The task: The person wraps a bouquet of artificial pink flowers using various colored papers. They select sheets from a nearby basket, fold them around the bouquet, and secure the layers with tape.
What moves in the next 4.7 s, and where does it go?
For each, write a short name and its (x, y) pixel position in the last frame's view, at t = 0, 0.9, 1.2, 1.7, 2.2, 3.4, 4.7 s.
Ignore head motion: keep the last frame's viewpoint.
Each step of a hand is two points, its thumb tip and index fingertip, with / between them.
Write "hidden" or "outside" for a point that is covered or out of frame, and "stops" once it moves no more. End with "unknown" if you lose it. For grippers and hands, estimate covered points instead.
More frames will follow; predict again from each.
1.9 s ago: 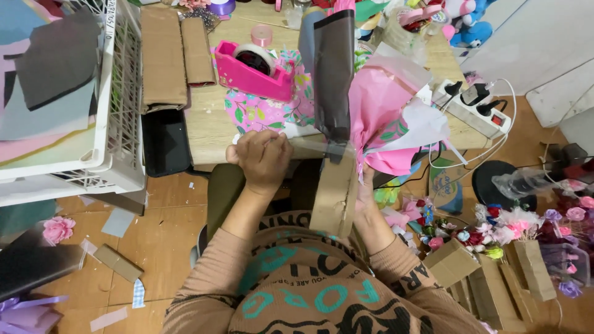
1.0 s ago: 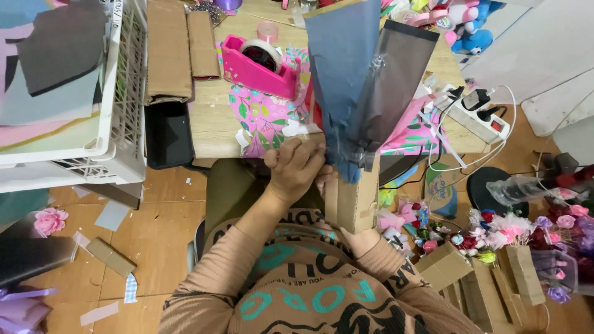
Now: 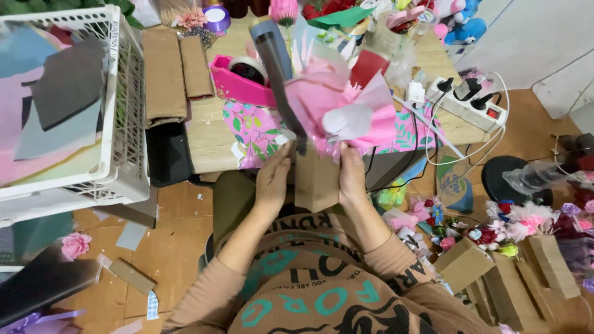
wrapped pink flower bouquet: (325, 107) (310, 124) (306, 128) (300, 134) (292, 133) (225, 158) (271, 100)
left hand: (287, 160)/(289, 142) (299, 165)/(292, 148) (292, 165)/(287, 150) (293, 169)/(292, 162) (282, 174)/(285, 159) (284, 192)/(276, 164) (277, 143)/(250, 128)
right hand: (342, 144)/(338, 149) (329, 157)/(331, 151) (320, 156)/(322, 147) (317, 171)/(316, 154) (312, 179)/(309, 155) (284, 179)/(282, 165) (290, 161)/(283, 160)

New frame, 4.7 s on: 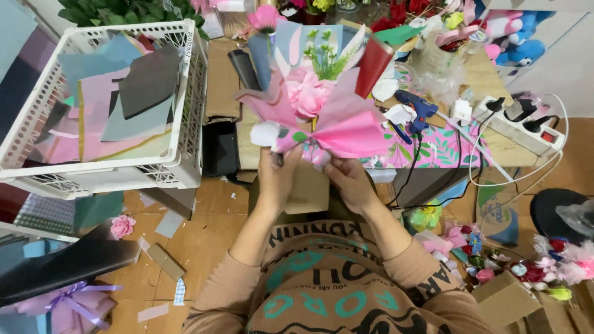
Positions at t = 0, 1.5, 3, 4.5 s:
wrapped pink flower bouquet: (311, 104) (275, 63) (309, 107) (317, 118)
left hand: (312, 143)/(289, 129) (280, 87)/(291, 93) (311, 160)/(281, 125) (314, 173)/(291, 139)
right hand: (322, 162)/(316, 162) (331, 77)/(335, 80) (324, 120)/(317, 113) (333, 124)/(333, 118)

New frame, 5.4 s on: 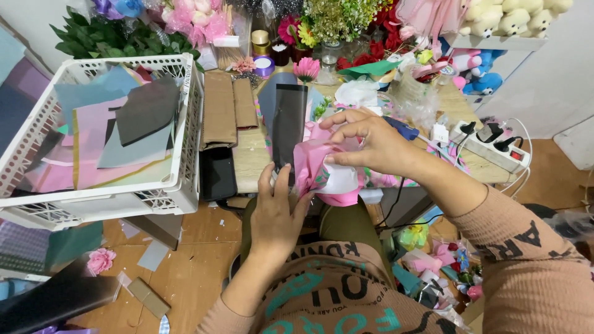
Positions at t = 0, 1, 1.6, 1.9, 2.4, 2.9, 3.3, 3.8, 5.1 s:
wrapped pink flower bouquet: (311, 148) (287, 128) (269, 94) (283, 81) (291, 81) (291, 81) (291, 83) (291, 85) (273, 103)
left hand: (309, 196)/(287, 166) (267, 178)/(243, 156) (268, 136)/(244, 125) (279, 120)/(264, 111) (285, 116)/(270, 104) (284, 115)/(269, 106) (285, 115)/(270, 109) (282, 122)/(263, 112) (268, 138)/(252, 129)
right hand: (326, 162)/(333, 152) (370, 66)/(364, 68) (315, 107)/(318, 107) (317, 91)/(320, 92) (319, 96)/(322, 98) (326, 104)/(328, 110) (326, 117)/(325, 112) (317, 123)/(321, 116) (321, 120)/(324, 117)

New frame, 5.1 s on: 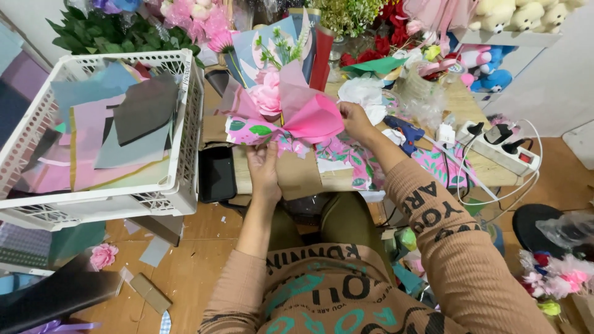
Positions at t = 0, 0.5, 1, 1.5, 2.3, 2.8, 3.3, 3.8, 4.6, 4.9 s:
wrapped pink flower bouquet: (277, 102) (273, 109) (284, 115) (289, 120) (299, 124) (298, 122) (309, 123) (306, 106) (313, 85) (384, 73)
left hand: (271, 138)/(254, 129) (272, 147)/(257, 137) (280, 157)/(268, 146) (287, 164)/(280, 152) (296, 167)/(282, 153) (297, 167)/(276, 150) (301, 168)/(276, 151) (298, 152)/(281, 137) (301, 130)/(293, 118) (287, 130)/(266, 116)
right hand: (325, 120)/(328, 116) (353, 121)/(354, 118) (350, 135)/(343, 127) (356, 130)/(354, 125) (360, 133)/(364, 125) (359, 147)/(372, 121) (366, 134)/(366, 129) (389, 135)/(391, 115) (308, 135)/(319, 112) (356, 113)/(368, 100)

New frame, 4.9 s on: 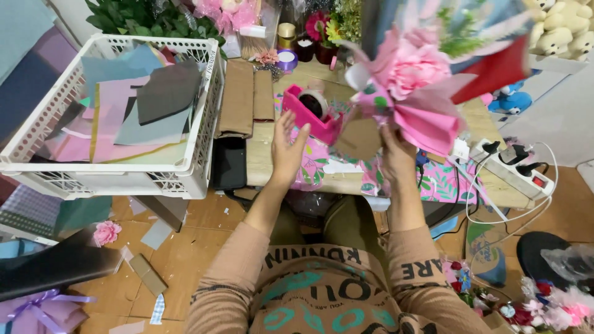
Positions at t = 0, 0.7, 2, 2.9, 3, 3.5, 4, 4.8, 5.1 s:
wrapped pink flower bouquet: (413, 79) (432, 70) (342, 78) (348, 76) (347, 73) (348, 76) (348, 73) (342, 65) (342, 69)
pink tape dispenser: (312, 113) (326, 95) hidden hidden hidden hidden hidden hidden hidden
pink sheet with gold edge: (110, 119) (110, 119) (113, 104) (62, 60) (40, 55) (120, 60) (179, 77) (186, 78) (207, 79)
grey-blue sheet: (150, 132) (150, 132) (150, 132) (150, 132) (150, 132) (150, 132) (150, 132) (150, 132) (169, 67)
translucent blue sheet: (121, 67) (121, 67) (121, 67) (121, 67) (121, 67) (121, 67) (121, 67) (114, 54) (112, 54)
left hand: (308, 127)/(288, 110) (344, 130)/(308, 79) (114, 124)/(87, 128) (27, 67)/(21, 66) outside (52, 74)/(48, 73) (134, 84)/(124, 110) (114, 82)/(94, 64) (162, 101)/(173, 95)
right hand: (380, 117)/(393, 104) (395, 121)/(409, 112) (337, 138)/(348, 131) (335, 130)/(342, 118) (335, 130)/(342, 117) (337, 131)/(347, 125) (339, 131)/(346, 124) (337, 133)/(350, 128) (341, 135)/(350, 133)

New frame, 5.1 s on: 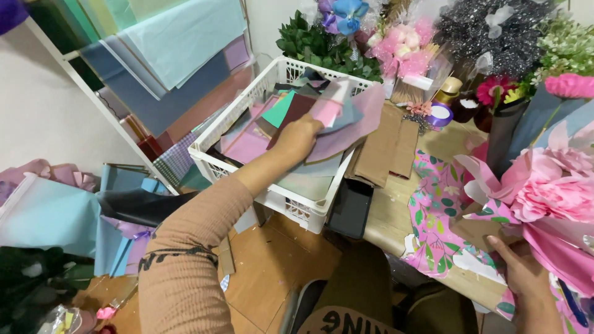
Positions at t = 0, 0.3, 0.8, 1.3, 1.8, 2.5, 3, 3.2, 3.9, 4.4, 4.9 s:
wrapped pink flower bouquet: (548, 186) (542, 185) (538, 182) (536, 185) (534, 185) (532, 193) (552, 201) stops
pink sheet with gold edge: (357, 125) (359, 123) (345, 123) (339, 127) stops
translucent black sheet: (329, 134) (329, 134) (329, 134) (329, 134) (329, 134) (329, 134) (291, 91) (319, 124) (317, 118) (297, 153) (297, 153)
grey-blue sheet: (342, 119) (346, 123) (317, 162) (309, 165) stops
translucent blue sheet: (294, 90) (296, 93) (298, 99) (290, 107) stops
dark red sheet: (293, 119) (293, 119) (293, 119) (291, 131) (281, 141) (231, 65) (278, 108) (345, 213) (336, 246) outside (547, 279)
green paper scrap: (278, 109) (278, 109) hidden hidden hidden (242, 112) (269, 118) (268, 126) (265, 149) stops
left hand: (311, 134)/(322, 131) (329, 136)/(324, 143) (285, 125)/(291, 127) (275, 109)/(274, 116) (281, 153)/(259, 125) (192, 38)/(193, 29) (243, 57)/(238, 48) (286, 117)/(283, 101) (288, 198)/(289, 187) (446, 291)/(450, 285) (467, 208)/(470, 198)
right hand: (489, 236)/(498, 236) (490, 236)/(496, 228) (490, 234)/(502, 230) (488, 232)/(499, 232) (485, 232)/(494, 238) (485, 233)/(501, 237) (429, 284)/(437, 286) (349, 202)/(378, 172) (348, 151)/(355, 121) outside (564, 261)/(566, 262)

